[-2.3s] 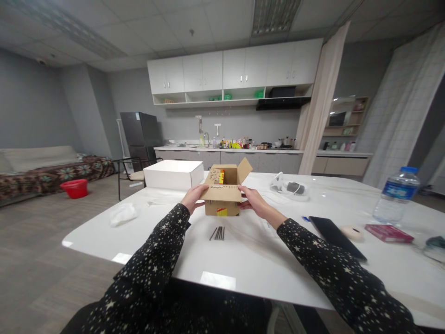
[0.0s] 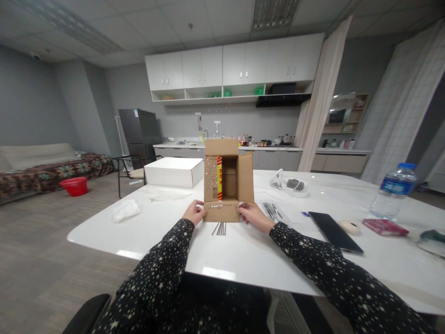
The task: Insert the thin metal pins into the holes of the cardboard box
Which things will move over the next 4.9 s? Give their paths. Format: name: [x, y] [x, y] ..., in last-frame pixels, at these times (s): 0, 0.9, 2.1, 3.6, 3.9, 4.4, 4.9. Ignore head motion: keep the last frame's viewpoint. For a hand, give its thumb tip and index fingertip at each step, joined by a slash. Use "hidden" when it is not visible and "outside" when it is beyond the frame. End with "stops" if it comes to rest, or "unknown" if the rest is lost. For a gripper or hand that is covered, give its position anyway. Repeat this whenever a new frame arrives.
left hand: [207, 213]/[204, 205] [210, 208]/[213, 205] [210, 209]/[213, 206] [212, 206]/[208, 213] [212, 206]/[208, 213] [210, 204]/[204, 212] [209, 207]/[204, 213]
right hand: [239, 211]/[239, 213] [238, 210]/[237, 211] [238, 210]/[236, 209] [236, 207]/[239, 208] [236, 208]/[241, 209] [228, 229]/[225, 227] [226, 218]/[222, 212]

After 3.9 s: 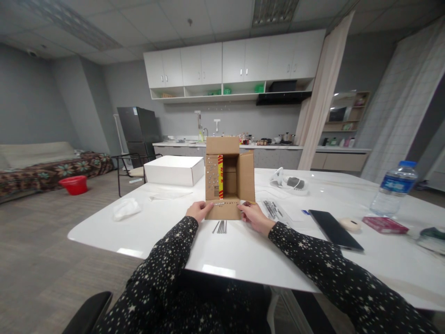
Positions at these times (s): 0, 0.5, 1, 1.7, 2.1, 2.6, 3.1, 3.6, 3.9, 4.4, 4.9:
thin metal pin: hidden hidden hidden hidden hidden hidden hidden [218, 201] [217, 201] [219, 203] [216, 216]
right hand: [238, 207]/[242, 207] [230, 228]/[227, 226] [228, 217]/[223, 211] [226, 205]/[224, 203] [225, 204]/[224, 203] [224, 205]/[223, 202] [224, 205]/[222, 203] [220, 201]/[218, 201] [218, 203]/[216, 202] [220, 205]/[217, 204] [216, 221]/[209, 220]

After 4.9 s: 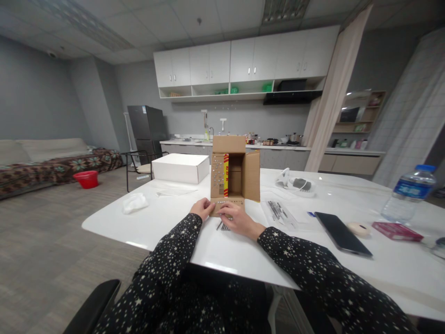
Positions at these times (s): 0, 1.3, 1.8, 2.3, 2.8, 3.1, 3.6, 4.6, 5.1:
right hand: [222, 217]/[215, 216] [229, 211]/[222, 207] [230, 209]/[227, 202] [229, 207]/[226, 203] [228, 206]/[227, 201] [228, 205]/[227, 202] stops

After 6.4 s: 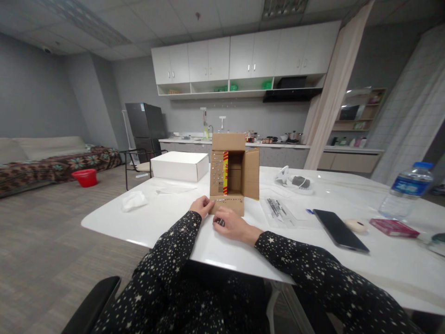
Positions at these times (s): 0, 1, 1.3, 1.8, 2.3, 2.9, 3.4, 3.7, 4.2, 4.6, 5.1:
left hand: [215, 202]/[209, 207] [214, 202]/[208, 207] [214, 202]/[208, 207] [214, 202]/[208, 207] [214, 202]/[208, 207] [214, 202]/[208, 206] [217, 202]/[217, 201] stops
right hand: [217, 224]/[215, 226] [226, 205]/[224, 200] stops

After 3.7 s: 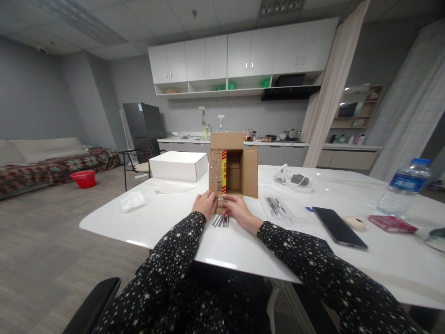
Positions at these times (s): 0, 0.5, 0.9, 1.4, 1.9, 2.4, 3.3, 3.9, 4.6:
thin metal pin: hidden hidden hidden hidden hidden hidden [220, 193] [210, 187] [195, 195]
left hand: [216, 200]/[216, 200] [217, 199]/[216, 199] [218, 199]/[216, 199] [217, 199]/[216, 199] [219, 200]/[219, 199] [222, 197]/[222, 197] [216, 196]/[219, 195] [207, 187]/[208, 185] [198, 193]/[199, 191]

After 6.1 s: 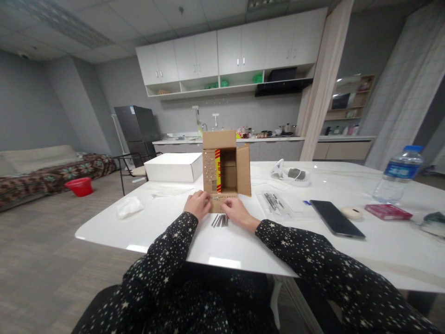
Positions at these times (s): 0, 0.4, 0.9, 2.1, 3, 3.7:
thin metal pin: hidden hidden hidden [215, 195] [196, 202] [192, 200]
left hand: [209, 202]/[209, 200] [213, 200]/[213, 198] [213, 200]/[213, 198] [214, 197]/[213, 193] [192, 207]/[191, 206] [190, 206]/[189, 202]

